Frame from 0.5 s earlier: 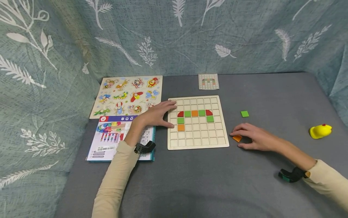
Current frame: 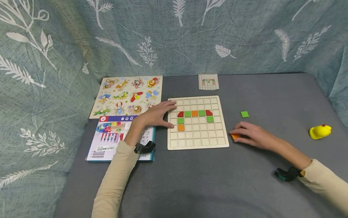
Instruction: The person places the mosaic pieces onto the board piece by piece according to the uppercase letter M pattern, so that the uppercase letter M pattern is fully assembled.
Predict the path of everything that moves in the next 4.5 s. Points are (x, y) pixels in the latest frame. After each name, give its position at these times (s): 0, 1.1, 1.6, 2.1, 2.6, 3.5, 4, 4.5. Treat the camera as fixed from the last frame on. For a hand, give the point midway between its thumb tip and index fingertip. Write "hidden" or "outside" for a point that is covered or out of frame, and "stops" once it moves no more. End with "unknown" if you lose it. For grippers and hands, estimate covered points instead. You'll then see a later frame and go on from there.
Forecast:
orange square mosaic tile: (235, 137) (210, 127) stops
right hand: (224, 137) (202, 127) (202, 127) (202, 128) (202, 129) (202, 129) (202, 129) (218, 118)

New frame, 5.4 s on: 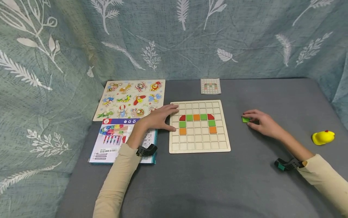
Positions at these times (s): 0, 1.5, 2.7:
green square mosaic tile: (246, 119) (197, 123) (197, 122)
right hand: (236, 120) (188, 125) (191, 127)

